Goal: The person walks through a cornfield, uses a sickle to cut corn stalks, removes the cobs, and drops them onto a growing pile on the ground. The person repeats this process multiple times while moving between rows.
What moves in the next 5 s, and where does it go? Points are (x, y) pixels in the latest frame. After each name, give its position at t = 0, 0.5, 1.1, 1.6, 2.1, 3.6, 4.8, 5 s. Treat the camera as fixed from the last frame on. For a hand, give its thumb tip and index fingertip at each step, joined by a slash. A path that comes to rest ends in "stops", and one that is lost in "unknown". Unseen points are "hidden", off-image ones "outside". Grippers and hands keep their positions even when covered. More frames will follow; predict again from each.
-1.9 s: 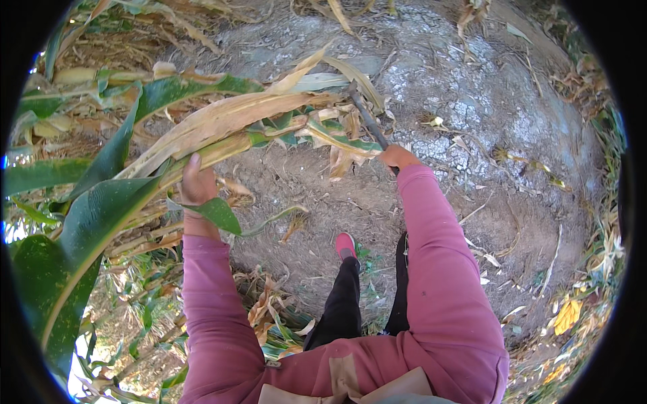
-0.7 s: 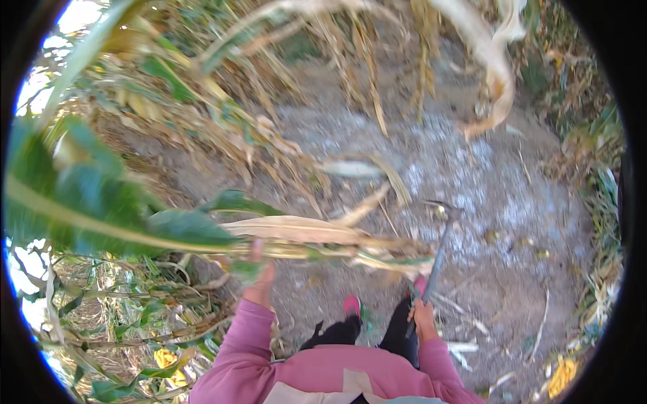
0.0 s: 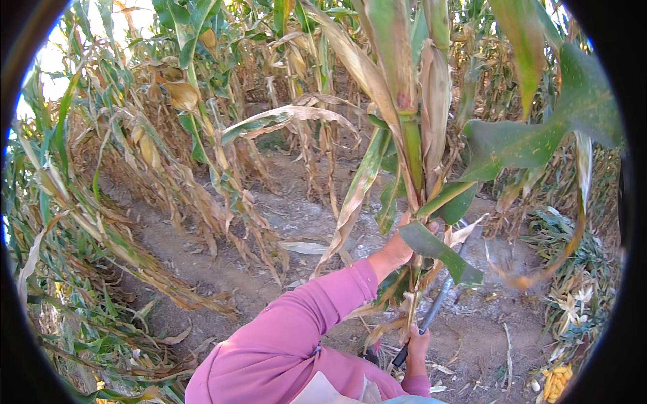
long-handled sickle: (442, 293) (494, 284) (416, 254) (481, 227) (429, 287) (303, 241) (342, 265) (369, 234)
leafy green corn stalk: (411, 151) (340, 202) (302, 247) (392, 213) (364, 252) stops
green corn stalk with husk: (202, 126) (202, 126) (202, 126) (202, 126) (202, 126) (211, 159) (191, 185) (207, 140)
left hand: (433, 224)/(431, 223) (380, 267)/(383, 269) (343, 295)/(354, 300) (427, 235)/(426, 236) (305, 297)/(304, 299) (225, 158)/(222, 158) (196, 198)/(197, 197) (236, 174)/(234, 170)
right hand: (413, 326)/(416, 329) (454, 325)/(457, 328) (417, 289)/(421, 295) (472, 269)/(475, 272) (426, 314)/(428, 320) (302, 257)/(304, 261) (336, 285)/(338, 287) (359, 259)/(361, 263)

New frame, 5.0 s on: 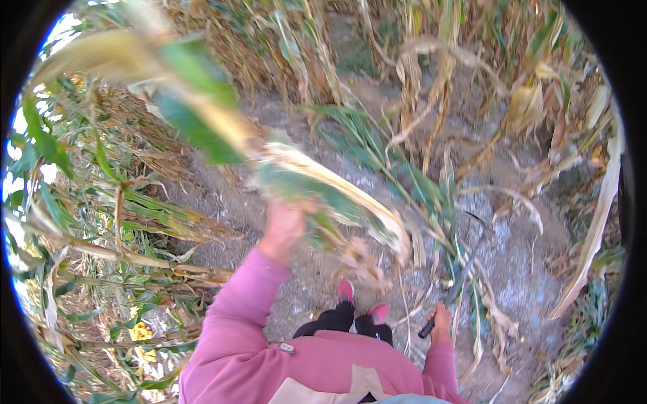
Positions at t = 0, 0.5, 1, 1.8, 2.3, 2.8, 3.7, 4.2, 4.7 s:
long-handled sickle: (462, 275) (513, 275) (507, 262) (362, 91) (282, 71) (197, 47) (373, 311) (360, 364) (387, 334)
green corn stalk with husk: (243, 141) (341, 162) (433, 190) (407, 221) stops
corn cob in pale husk: (175, 100) (175, 100) (175, 100) (175, 100) (178, 99) (174, 124) (293, 213) (469, 398) outside
left hand: (307, 194)/(303, 185) (415, 267)/(418, 264) (431, 290)/(429, 283) (195, 120)/(183, 125) (192, 111)/(191, 107) (186, 129)/(195, 126) (293, 211)/(297, 213) (434, 402)/(462, 400) (338, 222)/(344, 217)
right hand: (438, 302)/(439, 307) (478, 320)/(478, 324) (474, 315)/(476, 319) (319, 189)/(327, 189) (265, 175)/(272, 175) (213, 121)/(225, 118) (340, 335)/(344, 339) (321, 366)/(317, 370) (347, 352)/(349, 356)

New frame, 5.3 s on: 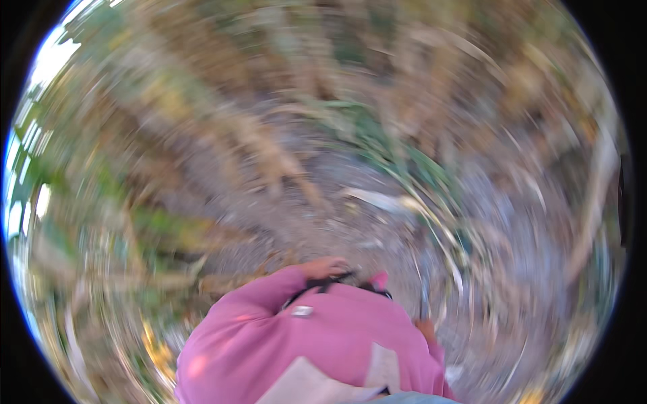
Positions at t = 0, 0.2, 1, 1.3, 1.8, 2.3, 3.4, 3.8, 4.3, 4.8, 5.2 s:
long-handled sickle: (425, 293) (396, 286) (269, 245) (276, 256) (303, 263) (304, 275) (366, 300) (359, 307) (404, 353) (388, 387) (388, 383)
corn cob in pale husk: hidden hidden (46, 224) (47, 221) (71, 265) (117, 301) (120, 342) (189, 330) (275, 313) (446, 379) hidden
left hand: (338, 271)/(342, 264) (294, 239)/(295, 230) (92, 264)/(80, 262) (52, 213)/(32, 219) (84, 268)/(71, 256) (130, 318)/(128, 298) (117, 336)/(113, 318) (186, 342)/(204, 323) (276, 313)/(279, 311) (429, 389)/(447, 375) outside
right hand: (413, 317)/(418, 319) (408, 301)/(415, 302) (306, 287)/(315, 284) (312, 300)/(324, 296) (327, 318)/(336, 319) (330, 325)/(339, 329) (371, 338)/(381, 339) (367, 347)/(373, 349) (386, 372)/(387, 379) (360, 395)/(357, 398) (363, 391)/(359, 395)

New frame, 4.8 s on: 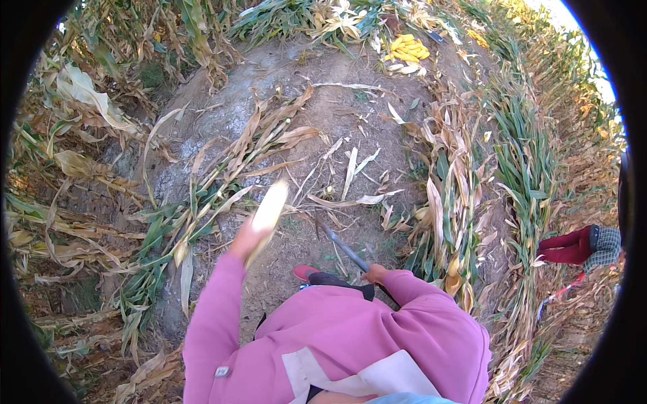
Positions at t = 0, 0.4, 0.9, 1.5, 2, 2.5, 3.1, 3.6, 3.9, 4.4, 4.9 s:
long-handled sickle: (346, 249) (336, 252) (314, 246) (279, 286) (277, 313) (240, 351) (266, 358) (262, 355) (262, 354) (262, 346) (219, 258)
corn cob in pale husk: (268, 212) (431, 27) hidden hidden hidden hidden hidden hidden hidden hidden hidden
left hand: (273, 234)/(260, 214) (315, 238)/(313, 213) (259, 363)/(256, 361) (247, 361)/(243, 358) outside outside outside outside outside outside outside
right hand: (360, 279)/(368, 278) (351, 279)/(361, 279) (342, 269)/(350, 267) (309, 301)/(314, 296) (302, 316)/(304, 308) (268, 349)/(273, 344) (286, 351)/(292, 347) (282, 349)/(286, 344) (283, 353)/(290, 350) (281, 336)/(285, 329) (237, 268)/(242, 269)

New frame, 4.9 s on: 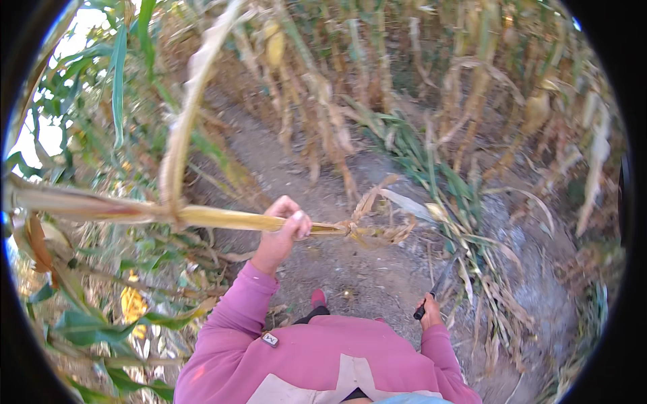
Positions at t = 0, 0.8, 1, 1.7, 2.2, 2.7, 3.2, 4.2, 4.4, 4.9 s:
long-handled sickle: (441, 280) (517, 309) (509, 300) (514, 291) (482, 269) (367, 195) (287, 236) (283, 297) (286, 318) (283, 340)
dry yellowish corn stalk: (212, 217) (431, 173) (394, 183) (440, 211) (395, 170) stops
broad-leaved corn stalk with husk: (111, 359) (111, 359) (111, 359) (111, 359) (111, 359) (111, 359) (111, 359) (119, 355) (145, 357) (184, 391)
left hand: (303, 214)/(298, 218) (450, 309)/(443, 320) (423, 300)/(421, 313) (473, 299)/(470, 305) (360, 277)/(357, 275) (256, 343)/(260, 347) (195, 340)/(200, 339) (154, 356)/(154, 354) (158, 359)/(158, 361) (176, 389)/(175, 385)
right hand: (425, 293)/(423, 299) (484, 342)/(481, 347) (482, 334)/(478, 341) (489, 333)/(485, 339) (466, 310)/(466, 314) (396, 265)/(397, 266) (334, 289)/(340, 289) (324, 320)/(330, 318) (310, 331)/(316, 330) (304, 347)/(312, 348)

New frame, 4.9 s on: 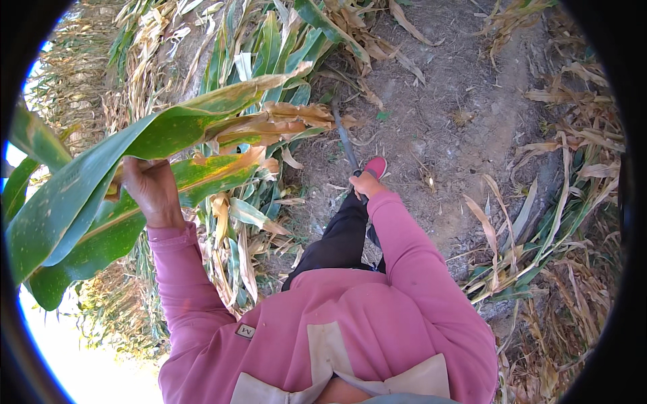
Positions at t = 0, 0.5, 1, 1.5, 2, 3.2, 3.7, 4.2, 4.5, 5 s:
long-handled sickle: (346, 144) (385, 190) (415, 101) (362, 70) (379, 107) (459, 313) (416, 372) (399, 385) (391, 391) (392, 393)
broad-leaved corn stalk with husk: (142, 151) (132, 221) outside outside (168, 43) (347, 298) (597, 315) (512, 375) (521, 320) (486, 282)
slender corn stalk with husk: hidden hidden hidden outside (209, 7) (399, 379) (505, 382) (524, 379) (519, 319) (496, 277)
left hand: (127, 150)/(130, 138) (119, 203)/(119, 211) outside outside (180, 25)/(190, 12) outside outside (419, 403)/(417, 401) (414, 374)/(410, 372) (409, 340)/(397, 342)
right hand: (351, 179)/(356, 190) (384, 233)/(387, 239) (400, 135)/(399, 144) (357, 99)/(355, 111) (373, 151)/(373, 163) (406, 330)/(402, 329) (384, 360)/(380, 359) (368, 376)/(367, 377) (366, 380)/(364, 380) (361, 388)/(357, 388)

